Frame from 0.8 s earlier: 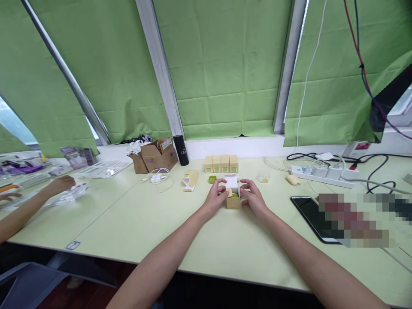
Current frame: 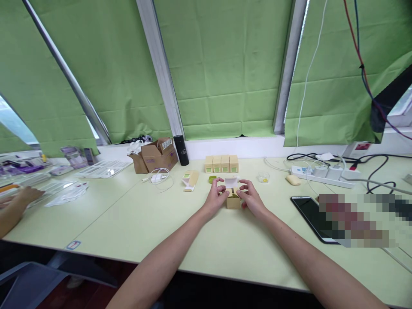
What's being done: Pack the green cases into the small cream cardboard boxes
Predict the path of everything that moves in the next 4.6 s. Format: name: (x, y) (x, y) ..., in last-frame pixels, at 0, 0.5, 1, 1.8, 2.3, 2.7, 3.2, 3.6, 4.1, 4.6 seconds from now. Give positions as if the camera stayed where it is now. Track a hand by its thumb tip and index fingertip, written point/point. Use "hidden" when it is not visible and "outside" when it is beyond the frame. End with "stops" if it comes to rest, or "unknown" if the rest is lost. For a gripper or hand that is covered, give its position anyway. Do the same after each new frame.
right hand: (236, 191)/(239, 182) (235, 191)/(239, 182) (235, 192)/(238, 183) (239, 189)/(238, 183) (239, 193)/(238, 190) (240, 194)/(238, 194) (241, 196)/(239, 196) (240, 197)/(240, 198) stops

